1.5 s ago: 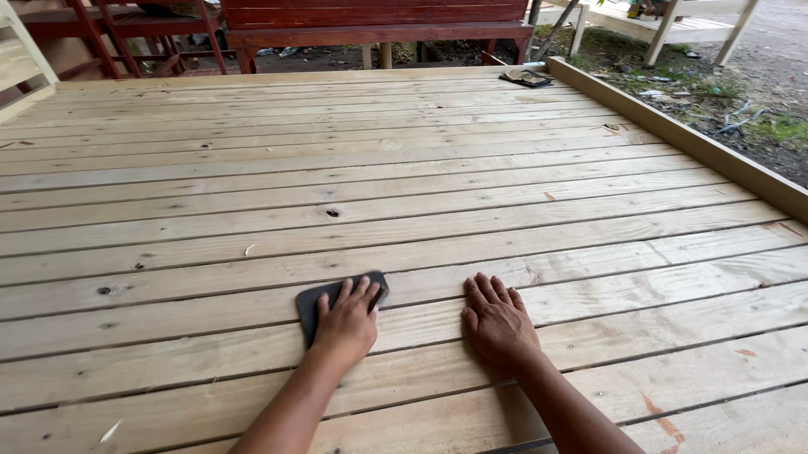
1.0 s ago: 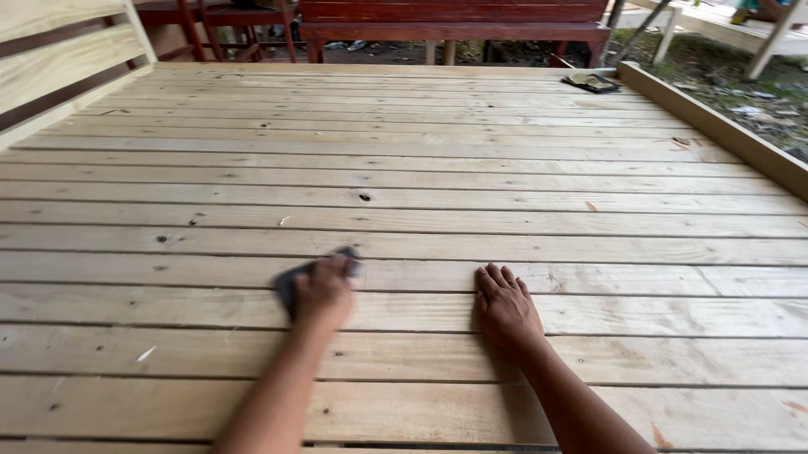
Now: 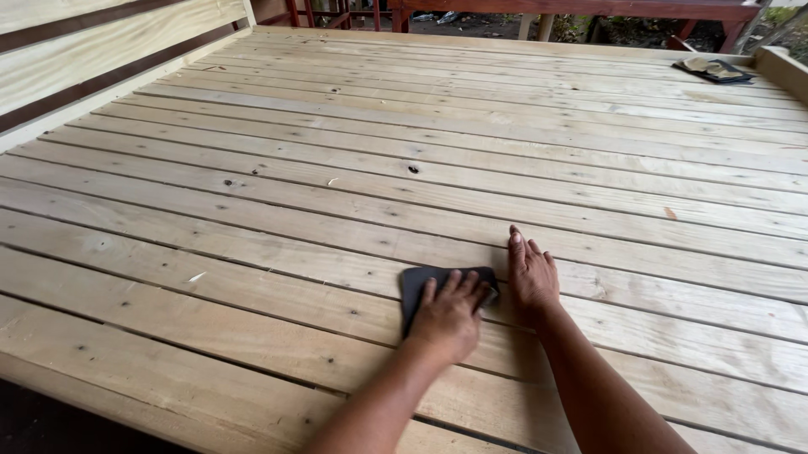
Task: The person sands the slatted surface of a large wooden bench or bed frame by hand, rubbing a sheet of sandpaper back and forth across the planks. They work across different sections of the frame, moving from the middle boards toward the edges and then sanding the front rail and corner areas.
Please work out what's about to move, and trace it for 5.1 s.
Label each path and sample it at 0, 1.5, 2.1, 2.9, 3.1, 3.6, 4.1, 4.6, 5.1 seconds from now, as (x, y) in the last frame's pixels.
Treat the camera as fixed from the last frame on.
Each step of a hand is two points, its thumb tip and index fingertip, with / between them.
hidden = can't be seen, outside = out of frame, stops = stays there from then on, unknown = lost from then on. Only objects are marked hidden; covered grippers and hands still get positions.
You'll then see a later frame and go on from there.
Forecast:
dark gray sandpaper sheet: (444, 295) (255, 221) (222, 202) (295, 247) (241, 235) (302, 267) (303, 259) (280, 248) (205, 226)
left hand: (485, 296)/(488, 267) (284, 229)/(302, 204) (247, 205)/(263, 179) (313, 265)/(341, 247) (260, 254)/(281, 220) (317, 295)/(342, 281) (319, 284)/(346, 271) (299, 268)/(323, 246) (243, 230)/(251, 207)
right hand: (509, 228)/(508, 216) (346, 231)/(375, 225) (336, 239)/(362, 218) (355, 228)/(364, 229) (341, 226)/(351, 228) (351, 224)/(354, 229) (353, 222)/(352, 230) (349, 228)/(354, 227) (316, 230)/(337, 220)

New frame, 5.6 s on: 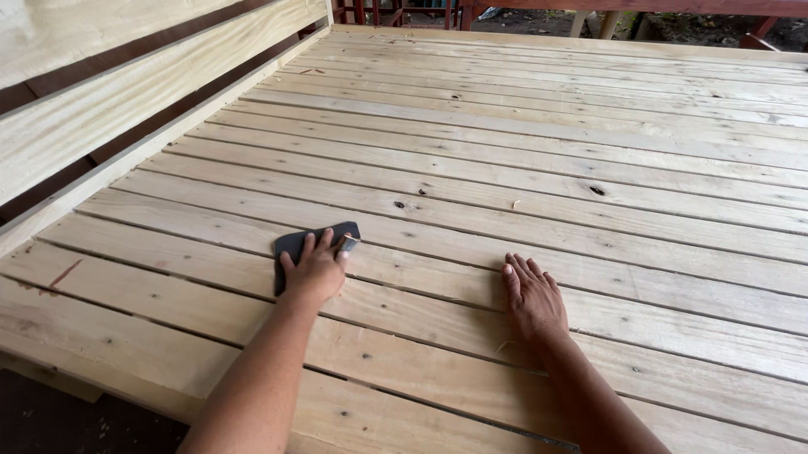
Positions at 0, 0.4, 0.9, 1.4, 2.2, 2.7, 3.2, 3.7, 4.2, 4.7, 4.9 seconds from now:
dark gray sandpaper sheet: (313, 251) (374, 254) (331, 254) (288, 252) (317, 201) (370, 215) (368, 260) (373, 262) (382, 278) (414, 262) (413, 268)
left hand: (358, 244)/(349, 218) (401, 274)/(411, 258) (344, 279)/(369, 261) (303, 271)/(321, 251) (336, 203)/(355, 186) (393, 231)/(412, 210) (386, 287)/(408, 265) (400, 284)/(415, 258) (410, 301)/(428, 277) (425, 280)/(433, 261) (413, 310)/(436, 256)
right hand: (501, 261)/(507, 246) (461, 234)/(479, 225) (372, 213)/(389, 209) (338, 243)/(355, 221) (375, 228)/(396, 217) (459, 250)/(474, 243) (460, 252)/(453, 242) (441, 268)/(437, 259) (451, 267)/(448, 250) (439, 279)/(444, 267) (437, 280)/(439, 268)

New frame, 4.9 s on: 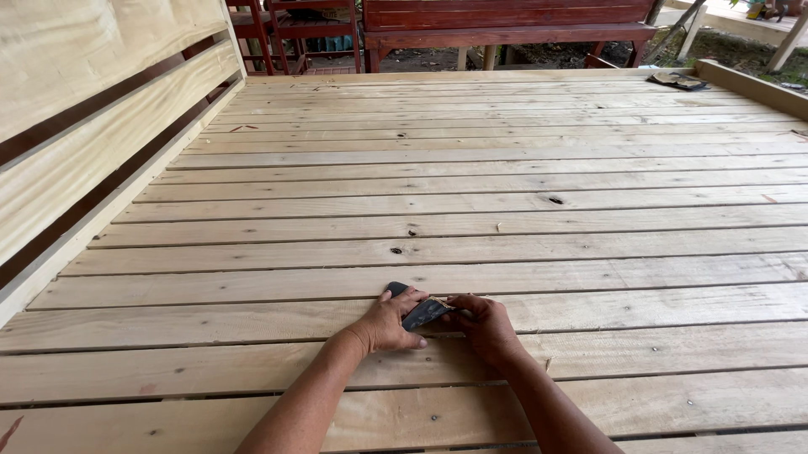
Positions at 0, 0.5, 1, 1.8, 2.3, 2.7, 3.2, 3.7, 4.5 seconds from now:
dark gray sandpaper sheet: (419, 309) (412, 313) (386, 288) (424, 331) (385, 333) (377, 322) (338, 325) (342, 313) (351, 299)
left hand: (435, 350)/(440, 291) (407, 337)/(435, 311) (422, 304)/(420, 278) (454, 354)/(461, 325) (421, 353)/(427, 321) (410, 338)/(414, 306) (370, 338)/(375, 310) (376, 326)/(380, 301) (384, 308)/(387, 284)
right hand: (444, 314)/(442, 302) (462, 311)/(444, 296) (496, 283)/(487, 278) (498, 278)/(487, 278) (474, 288)/(468, 281) (464, 307)/(469, 276) (467, 307)/(471, 277) (466, 303)/(472, 273) (459, 297)/(470, 269)

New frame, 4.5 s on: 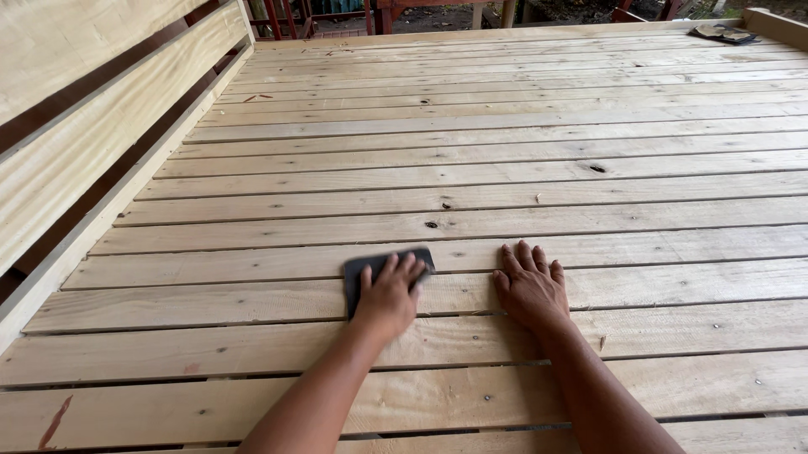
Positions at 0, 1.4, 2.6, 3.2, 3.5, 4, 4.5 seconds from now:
dark gray sandpaper sheet: (385, 275) (295, 335) (258, 300) (332, 328) (251, 307) (275, 295) (245, 311)
left hand: (421, 283)/(422, 258) (332, 344)/(335, 311) (301, 302)/(297, 278) (365, 338)/(362, 308) (292, 301)/(286, 279) (317, 284)/(316, 267) (290, 292)/(293, 275)

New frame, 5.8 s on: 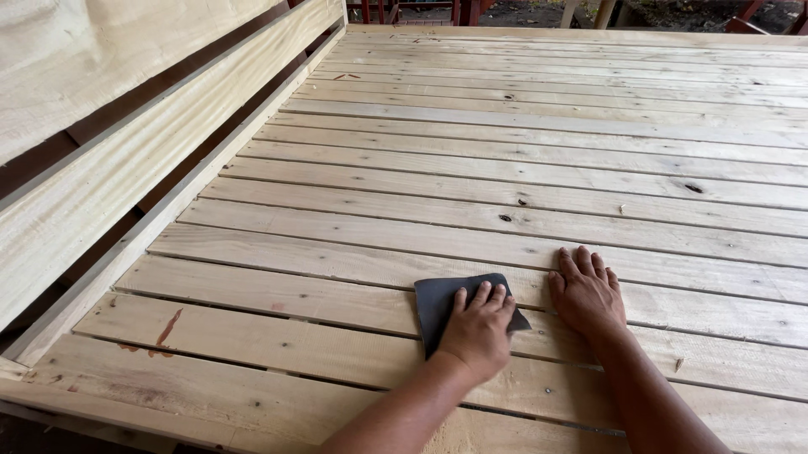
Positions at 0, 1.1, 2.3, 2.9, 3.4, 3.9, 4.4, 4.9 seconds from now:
dark gray sandpaper sheet: (465, 310) (379, 305) (372, 321) (376, 326) (379, 327) (396, 316) (389, 324) (379, 330)
left hand: (505, 322)/(507, 294) (412, 319)/(427, 296) (407, 337)/(422, 312) (410, 340)/(423, 311) (418, 345)/(430, 316) (427, 343)/(439, 312) (423, 348)/(439, 318) (414, 352)/(431, 322)

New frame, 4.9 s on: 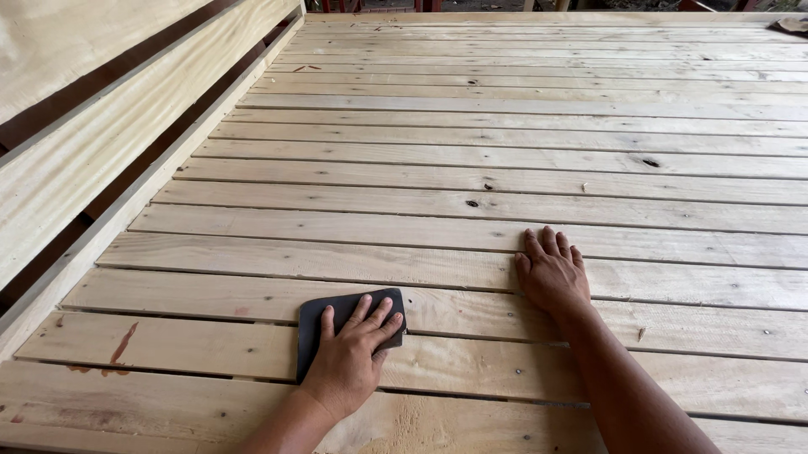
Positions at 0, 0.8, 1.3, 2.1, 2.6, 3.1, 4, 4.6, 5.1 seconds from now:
dark gray sandpaper sheet: (350, 325) (261, 289) (365, 287) (275, 292) (316, 284) (469, 352) (227, 309) (467, 308) (480, 270)
left hand: (387, 344)/(402, 313) (309, 286)/(309, 260) (403, 301)/(412, 273) (324, 288)/(320, 261) (358, 296)/(360, 259) (490, 402)/(506, 367) (281, 324)/(284, 278) (509, 339)/(515, 307) (519, 289)/(525, 259)
right hand: (517, 253)/(531, 225) (518, 251)/(529, 224) (520, 251)/(530, 223) (520, 253)/(530, 225) (521, 252)/(531, 225) (522, 252)/(532, 225) (521, 252)/(532, 226) (538, 239)/(533, 231) (571, 234)/(551, 230)

